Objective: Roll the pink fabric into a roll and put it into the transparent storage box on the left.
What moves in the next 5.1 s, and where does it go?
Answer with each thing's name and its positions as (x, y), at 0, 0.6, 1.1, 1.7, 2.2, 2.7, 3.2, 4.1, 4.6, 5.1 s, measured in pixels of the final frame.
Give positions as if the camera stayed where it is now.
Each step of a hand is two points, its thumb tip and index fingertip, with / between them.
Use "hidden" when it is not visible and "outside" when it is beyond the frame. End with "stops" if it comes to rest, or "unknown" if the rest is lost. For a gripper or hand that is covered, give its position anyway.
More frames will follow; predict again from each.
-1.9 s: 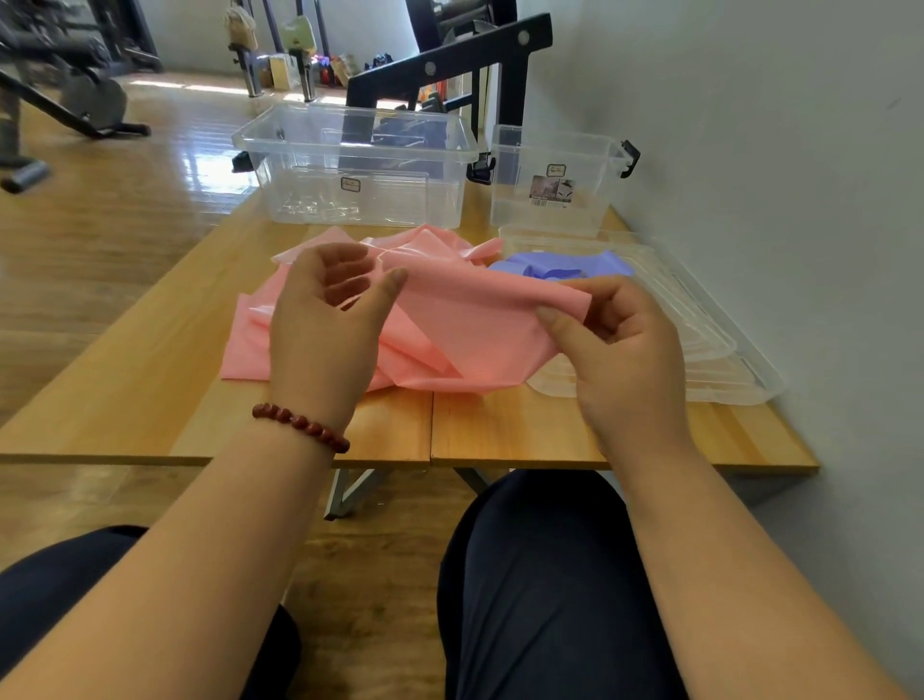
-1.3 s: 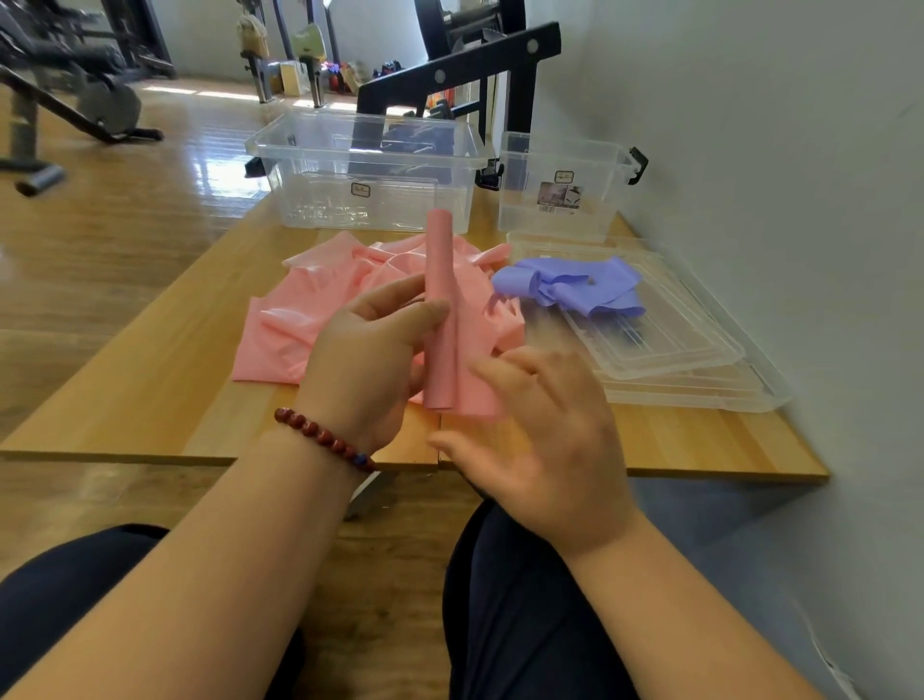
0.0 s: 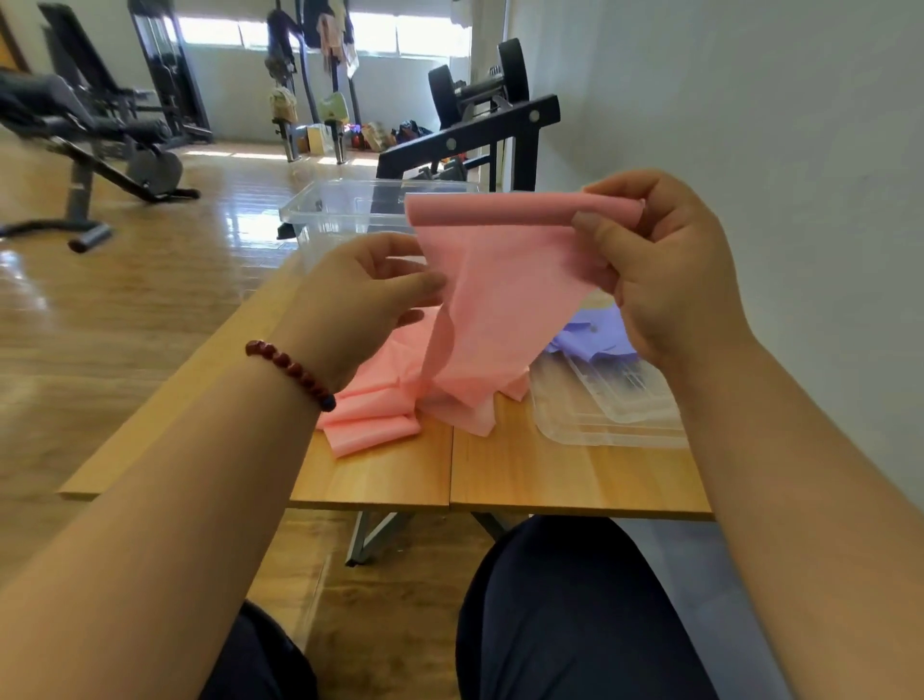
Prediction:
pink fabric strip: (505, 274) (520, 167) (586, 68) (632, 11) (561, 175) (517, 272) (492, 318) (484, 355) stops
left hand: (441, 279)/(443, 253) (406, 217)/(438, 208) (480, 179)/(494, 187) (503, 213)/(508, 213) outside/(494, 1) (453, 163)/(460, 149) (434, 233)/(442, 215) (436, 308)/(441, 282) (429, 317)/(431, 288) (431, 320)/(439, 300)
right hand: (576, 216)/(584, 193) (613, 65)/(641, 23) outside outside (647, 9)/outside (583, 157)/(588, 131) (536, 237)/(551, 193) (525, 298)/(527, 283) (510, 300)/(515, 286) (516, 313)/(515, 294)

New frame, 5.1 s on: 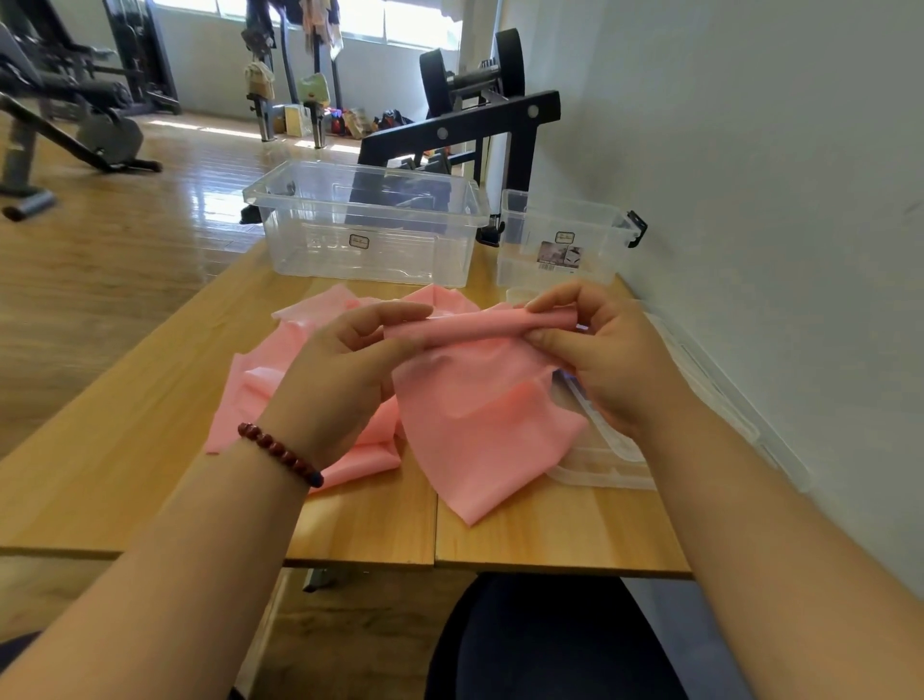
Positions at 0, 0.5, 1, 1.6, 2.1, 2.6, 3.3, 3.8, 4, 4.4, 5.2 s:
pink fabric strip: (479, 390) (486, 379) (489, 383) (550, 305) (578, 201) (603, 186) (565, 264) (539, 303) (533, 301) (524, 319) (469, 353)
left hand: (423, 337)/(434, 313) (429, 331)/(437, 307) (432, 330)/(435, 311) (502, 219)/(506, 207) (519, 121)/(532, 46) (498, 301)/(496, 305) (477, 297)/(503, 281) (458, 316)/(478, 337) (450, 284)/(472, 300) (443, 226)/(459, 248) (417, 302)/(421, 282)
right hand: (524, 333)/(527, 312) (536, 317)/(538, 296) (532, 318)/(538, 308) (613, 233)/(625, 209) (667, 117)/(679, 105) (716, 86)/(731, 66) (678, 156)/(690, 143) (621, 220)/(632, 210) (618, 222)/(628, 211) (592, 257)/(588, 243) (525, 297)/(515, 278)

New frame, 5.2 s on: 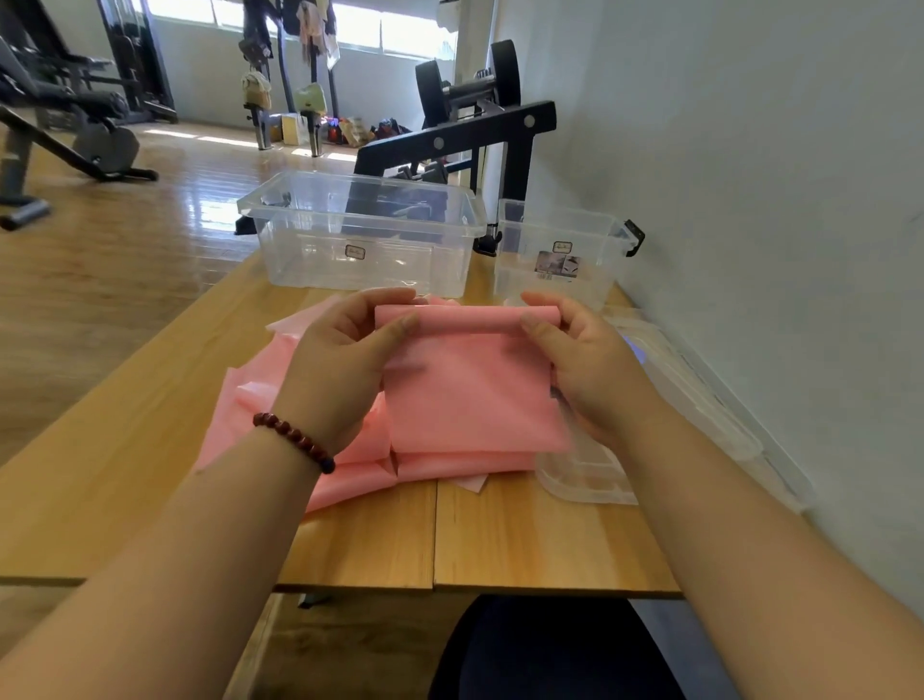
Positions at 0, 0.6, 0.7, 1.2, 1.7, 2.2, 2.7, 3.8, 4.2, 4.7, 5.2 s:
pink fabric strip: (468, 368) (477, 397) (473, 398) (480, 403) (484, 408) (479, 402) (481, 409) (483, 419) (478, 420) (480, 412) (478, 408)
left hand: (414, 317)/(418, 296) (426, 355)/(432, 338) (421, 362)/(428, 345) (425, 373)/(435, 352) (434, 371)/(439, 349) (419, 381)/(430, 357) (435, 386)/(437, 366) (440, 413)/(443, 371) (434, 410)/(443, 382) (431, 398)/(437, 372) (439, 391)/(444, 372)
right hand: (524, 310)/(514, 290) (523, 359)/(528, 338) (519, 354)/(527, 337) (531, 372)/(531, 352) (538, 361)/(542, 344) (533, 374)/(539, 344) (543, 381)/(544, 362) (541, 399)/(542, 380) (539, 391)/(531, 383) (530, 396)/(535, 374) (531, 398)/(538, 355)

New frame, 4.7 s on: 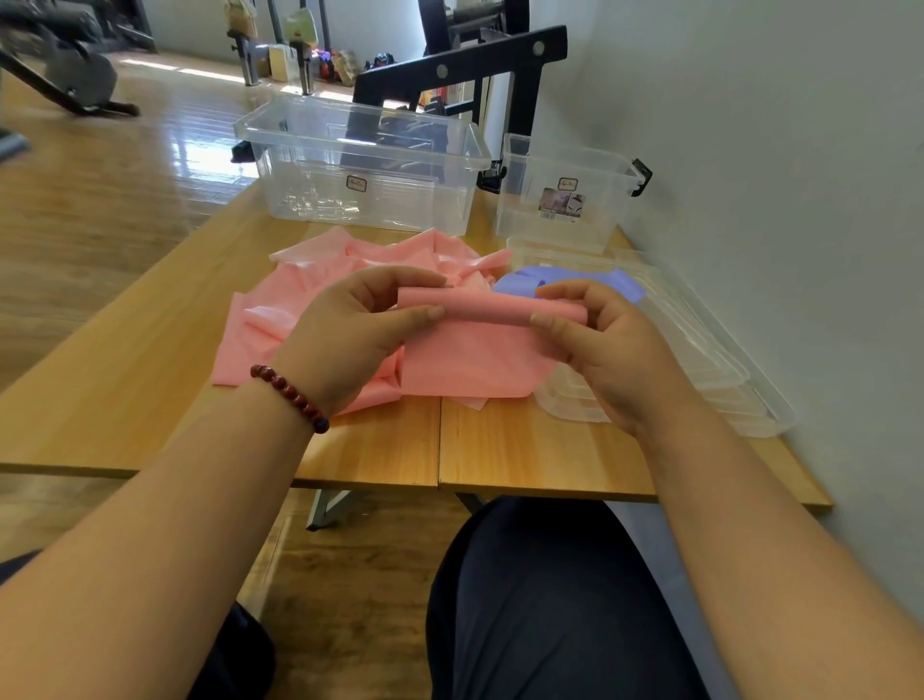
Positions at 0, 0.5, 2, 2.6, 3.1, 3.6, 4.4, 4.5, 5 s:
pink fabric strip: (484, 329) (482, 325) (480, 323) (457, 315) (450, 305) (448, 304) (451, 300) (447, 300) (452, 311)
left hand: (437, 314)/(443, 288) (445, 307)/(450, 288) (437, 318)/(439, 301) (420, 311)/(415, 290) (411, 297)/(402, 267) (411, 299)/(408, 279) (392, 296)/(408, 279) (392, 298)/(407, 277) (396, 306)/(408, 285)
right hand: (531, 315)/(537, 295) (532, 318)/(541, 276) (523, 327)/(536, 295) (492, 315)/(505, 293) (488, 299)/(495, 283) (502, 294)/(500, 279) (510, 302)/(512, 280) (511, 303)/(512, 295) (500, 301)/(506, 273)

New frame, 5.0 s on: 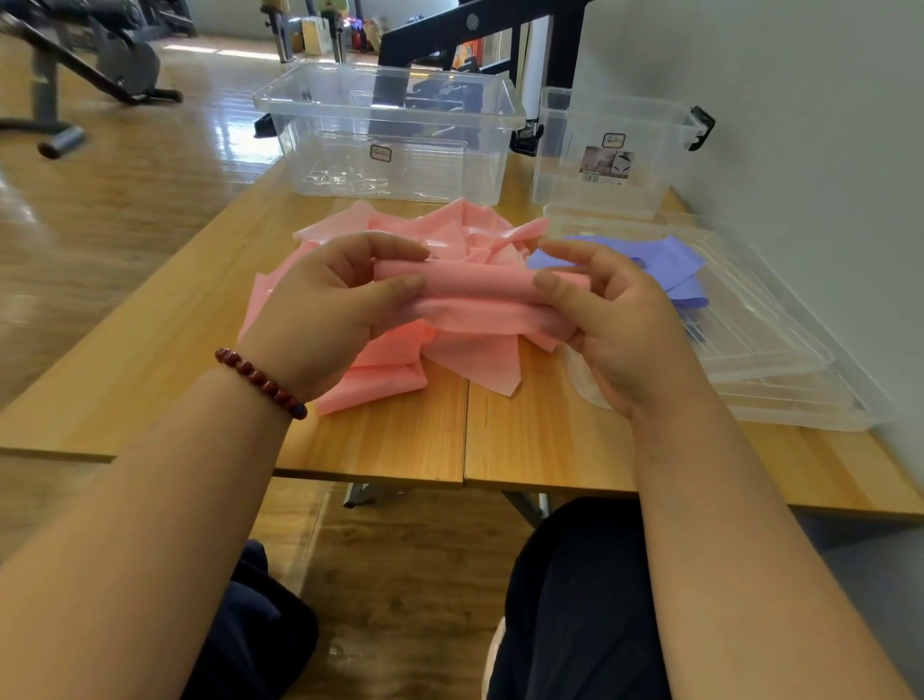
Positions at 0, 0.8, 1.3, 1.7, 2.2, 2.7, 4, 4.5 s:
left hand: (417, 284)/(429, 261) (420, 279)/(431, 246) (430, 279)/(437, 247) (443, 280)/(436, 251) (433, 275)/(441, 251) (442, 288)/(445, 264) (432, 286)/(437, 243) (435, 285)/(449, 258)
right hand: (533, 276)/(541, 244) (525, 289)/(544, 259) (523, 287)/(536, 252) (525, 286)/(552, 241) (526, 281)/(541, 251) (532, 278)/(546, 257) (537, 284)/(540, 254) (536, 295)/(550, 258)

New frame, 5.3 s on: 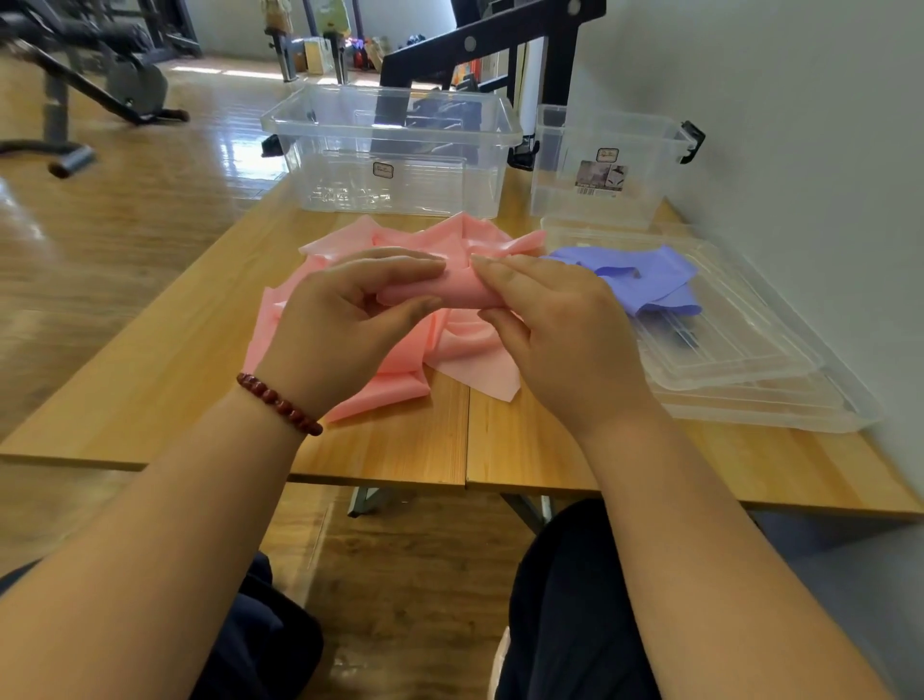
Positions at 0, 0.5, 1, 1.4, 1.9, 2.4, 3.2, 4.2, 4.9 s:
pink fabric strip: (459, 287) (481, 286) (423, 188) (396, 162) (415, 95) (422, 75) (435, 123) (430, 155) (432, 159)
left hand: (433, 303)/(442, 259) (439, 323)/(460, 279) (386, 200)/(406, 167) (365, 177)/(380, 147) (337, 93)/(350, 71) (352, 101)/(358, 108) (387, 105)/(381, 117) (387, 111)/(381, 123) (385, 114)/(380, 127)
right hand: (489, 304)/(483, 258) (508, 301)/(497, 272) (448, 198)/(433, 168) (418, 169)/(410, 147) (444, 104)/(433, 79) (446, 77)/(435, 67) (445, 126)/(442, 121) (438, 150)/(434, 151) (440, 155)/(437, 154)

